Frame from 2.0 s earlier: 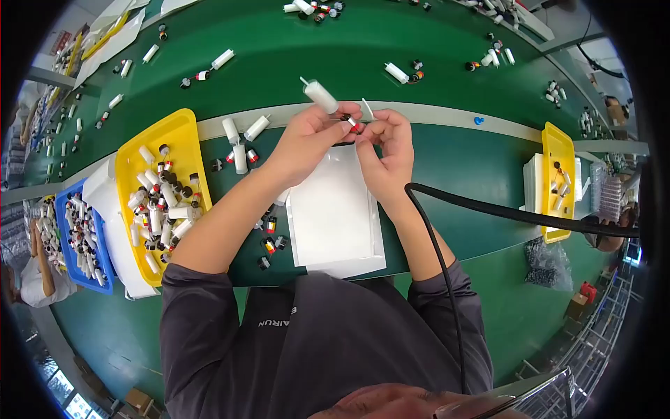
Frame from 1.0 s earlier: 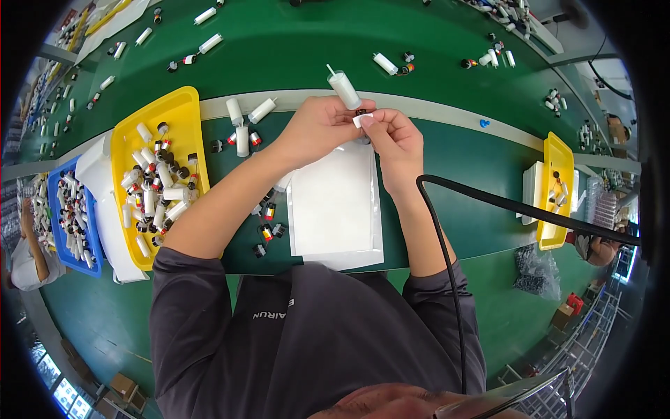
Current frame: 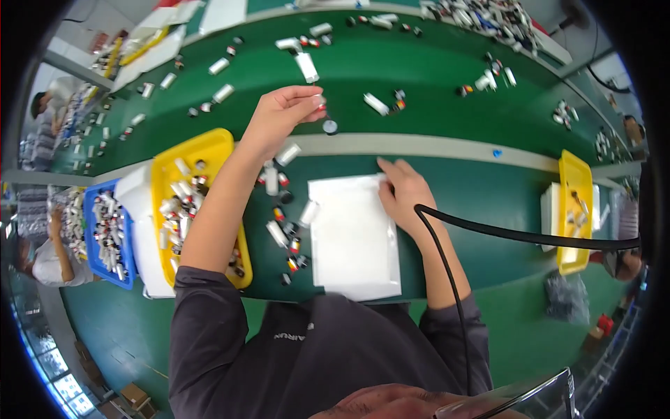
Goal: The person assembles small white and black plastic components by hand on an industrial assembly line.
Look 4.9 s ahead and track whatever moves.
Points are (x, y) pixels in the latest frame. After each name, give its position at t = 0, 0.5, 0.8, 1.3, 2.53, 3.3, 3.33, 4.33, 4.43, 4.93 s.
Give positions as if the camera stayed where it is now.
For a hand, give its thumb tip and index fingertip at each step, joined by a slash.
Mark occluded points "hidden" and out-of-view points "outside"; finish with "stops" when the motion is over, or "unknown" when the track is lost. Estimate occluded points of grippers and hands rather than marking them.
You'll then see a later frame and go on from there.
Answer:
white cylinder assembly with wired black caps: (307, 67) (247, 82) (220, 92) (186, 107) stops
white cylinder assembly with wired black caps: (288, 44) (278, 47) (284, 36) (342, 163) (337, 129) (353, 138) (354, 138) (236, 77) (233, 77) (214, 78)
white cylinder assembly with wired black caps: (381, 22) (381, 22) (381, 22) (381, 22) (381, 22) (381, 22) (381, 22) (381, 22) (381, 22) (289, 23)
white adhesive pad sheet: (352, 233) (352, 233) (352, 233) (352, 233) (352, 233) (352, 233) (352, 233) (378, 225) (384, 227) (378, 229)
small white adhesive strip: hidden hidden hidden (390, 181) (386, 144) (374, 165) (375, 166) hidden hidden hidden
left hand: (315, 98)/(320, 91) (276, 51)/(268, 42) (288, 42)/(275, 36) (340, 153)/(353, 165) (373, 160)/(381, 142) (379, 176)/(387, 153) (379, 175)/(387, 154) (241, 86)/(240, 74) (250, 74)/(251, 62) (286, 39)/(287, 28)
right hand: (385, 180)/(381, 162) (386, 183)/(383, 178) (382, 187)/(382, 181) (403, 184)/(401, 172) (377, 171)/(391, 149) (383, 162)/(380, 157) (383, 162)/(380, 158) (371, 215)/(369, 186) (377, 213)/(374, 187) (374, 199)/(370, 189)

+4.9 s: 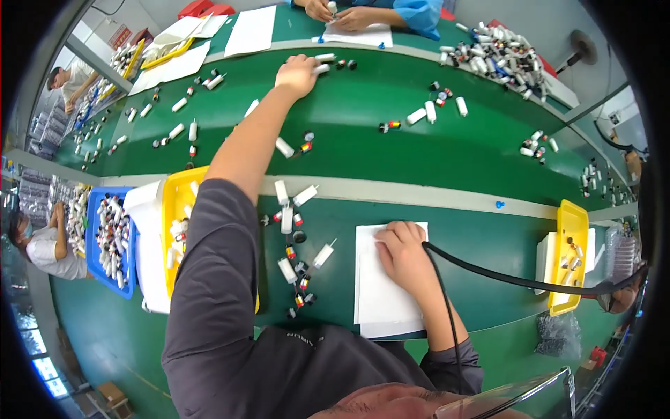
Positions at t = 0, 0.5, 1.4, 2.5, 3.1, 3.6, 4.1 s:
white cylinder assembly with wired black caps: (320, 69) (276, 144) (347, 201) (352, 203) (359, 186) (353, 184) (363, 191)
small white adhesive strip: hidden hidden (372, 229) (387, 178) (398, 188) (384, 196) (380, 206)
left hand: (310, 75)/(312, 63) (281, 150)/(280, 140) (349, 176)/(357, 205) (349, 169)/(368, 199) (377, 201)/(385, 188) (379, 203)/(385, 185) (383, 214)/(391, 194)
right hand: (383, 247)/(380, 238) (381, 251)/(378, 241) (376, 242)/(374, 236) (366, 228)/(386, 194) (384, 216)/(403, 194) (383, 217)/(391, 206) (388, 205)/(387, 206)

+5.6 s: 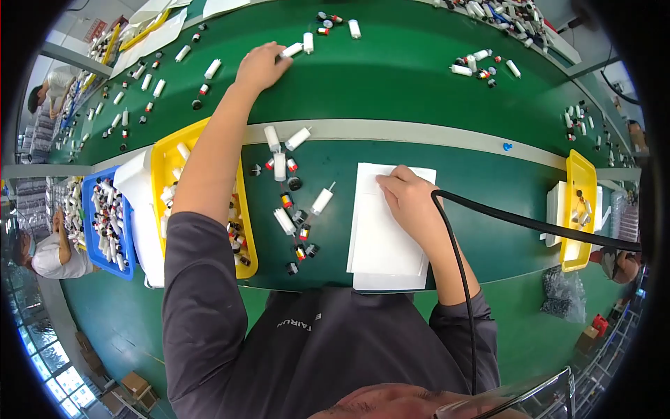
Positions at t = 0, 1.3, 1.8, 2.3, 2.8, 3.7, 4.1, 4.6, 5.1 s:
white cylinder assembly with wired black caps: (291, 50) (377, 108) (361, 114) (383, 119) (374, 110) (337, 78) (319, 65) stops
white cylinder assembly with wired black caps: (461, 70) (461, 70) (461, 70) (461, 70) (461, 70) (405, 52) (399, 97) (382, 98) (370, 90)
small white adhesive strip: hidden (424, 114) (405, 116) (395, 151) (387, 136) hidden hidden hidden hidden
left hand: (284, 57)/(276, 43) (387, 140)/(395, 132) (390, 143)/(397, 127) (397, 157)/(405, 138) (391, 140)/(401, 129) (403, 59)/(392, 50) (390, 87)/(404, 93) (372, 93)/(393, 95) (357, 87)/(377, 82)
right hand: (387, 185)/(387, 181) (400, 153)/(421, 125) (396, 155)/(407, 129) (404, 151)/(405, 150) (401, 145)/(403, 138) (404, 182)/(401, 173) (412, 183)/(415, 177) (424, 157)/(447, 141) (415, 157)/(419, 130)

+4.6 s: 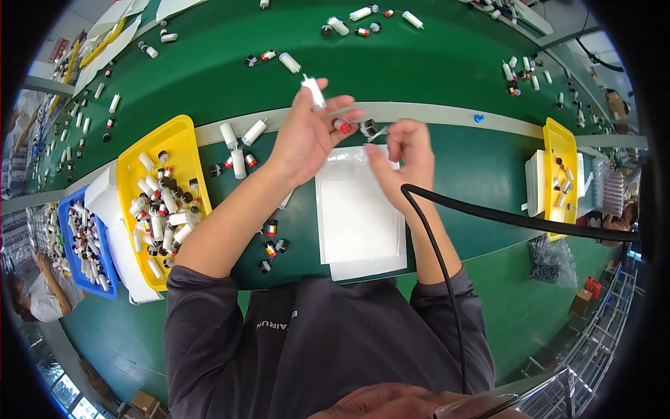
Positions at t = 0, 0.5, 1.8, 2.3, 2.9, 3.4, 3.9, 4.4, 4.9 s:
white cylinder assembly with wired black caps: (313, 92) (298, 86) (329, 84) (368, 87) (360, 70) (363, 75) (404, 108) (409, 111) (404, 92)
small white adhesive strip: (378, 134) hidden (382, 109) (384, 107) (388, 107) (392, 110) (390, 102) (401, 99) (407, 126)
left hand: (308, 86)/(332, 85) (292, 82)/(313, 74) (313, 75)/(345, 71) (366, 117)/(380, 110) (364, 113)/(374, 100) (369, 115)/(376, 99) (381, 153)/(394, 137) (383, 141)/(396, 127) (379, 134)/(394, 114)
right hand: (369, 148)/(393, 128) (360, 148)/(362, 119) (361, 143)/(377, 125) (372, 135)/(379, 129) (380, 134)/(385, 125) (389, 126)/(394, 118) (397, 105)/(392, 100) (408, 109)/(402, 91) (416, 125)/(433, 114)

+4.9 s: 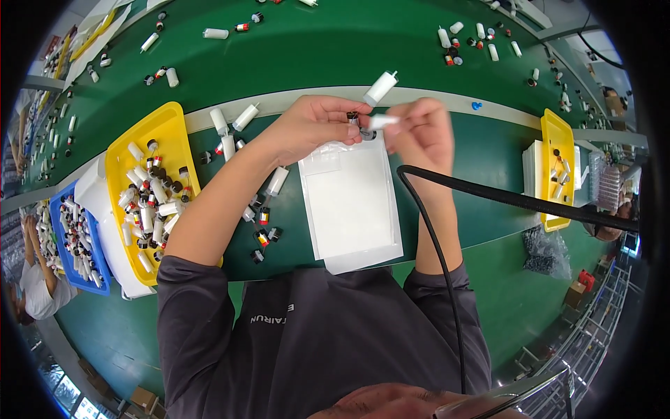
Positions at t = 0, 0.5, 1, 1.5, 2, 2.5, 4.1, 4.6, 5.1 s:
white cylinder assembly with wired black caps: (381, 88) (381, 82) (372, 71) (176, 37) stops
white cylinder assembly with wired black caps: (216, 34) (216, 34) (216, 34) (216, 34) (208, 21) (312, 99) (310, 74) (320, 79) (334, 83)
small white adhesive strip: (383, 123) (357, 120) (361, 113) hidden hidden hidden hidden hidden hidden
small white adhesive strip: hidden hidden hidden hidden hidden hidden (354, 79) (346, 115) (336, 119)
left hand: (353, 130)/(369, 110) (359, 132)/(372, 104) (361, 118)/(376, 101) (200, 36)/(183, 29) (208, 23)/(240, 33) (307, 96)/(322, 121) (332, 115)/(340, 100) (337, 122)/(341, 101) (340, 130)/(348, 108)
right hand: (392, 121)/(411, 109) (364, 119)/(383, 112) (371, 125)/(374, 115) (339, 174)/(337, 158) (349, 162)/(343, 150) (348, 159)/(344, 153) (348, 129)/(357, 93) (348, 124)/(352, 115) (340, 117)/(343, 116)

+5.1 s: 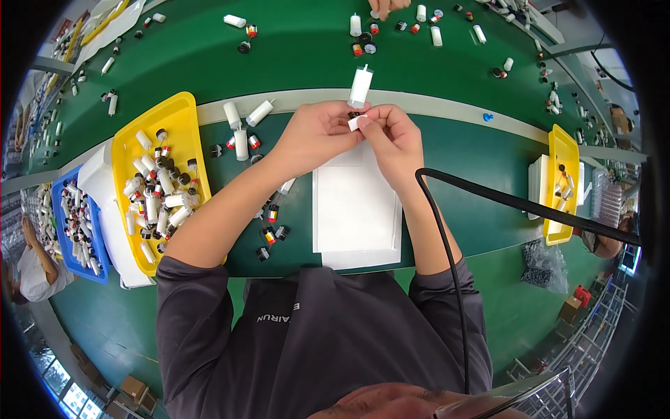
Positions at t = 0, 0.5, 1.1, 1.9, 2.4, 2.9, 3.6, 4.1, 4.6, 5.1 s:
white cylinder assembly with wired black caps: (360, 87) (351, 67) (313, 54) (253, 39) stops
white cylinder assembly with wired black caps: (355, 25) (355, 25) (325, 14) (348, 107) (344, 107) (367, 121) (340, 93) (332, 84) (343, 94) (380, 84)
small white adhesive strip: (356, 123) (350, 100) hidden hidden hidden hidden hidden hidden hidden hidden
small white adhesive strip: hidden hidden hidden hidden (382, 156) (384, 143) (386, 123) (404, 115) (432, 95) (412, 102)
small white adhesive strip: hidden hidden hidden hidden hidden (369, 154) (381, 132) (386, 135) (398, 112) (388, 118)
left hand: (359, 133)/(368, 112) (346, 101)/(349, 85) (334, 19)/(308, 24) (340, 104)/(353, 113) (341, 104)/(356, 113) (358, 118)/(366, 134) (343, 118)/(355, 94) (342, 117)/(348, 82) (361, 119)/(354, 76) (365, 121)/(378, 106)
right hand: (360, 121)/(363, 120) (368, 132)/(372, 99) (371, 169)/(368, 152) (373, 163)/(367, 149) (390, 154)/(391, 152) (375, 156)/(374, 145) (387, 133)/(394, 109) (389, 126)/(403, 102) (372, 138)/(432, 100) (380, 134)/(410, 108)

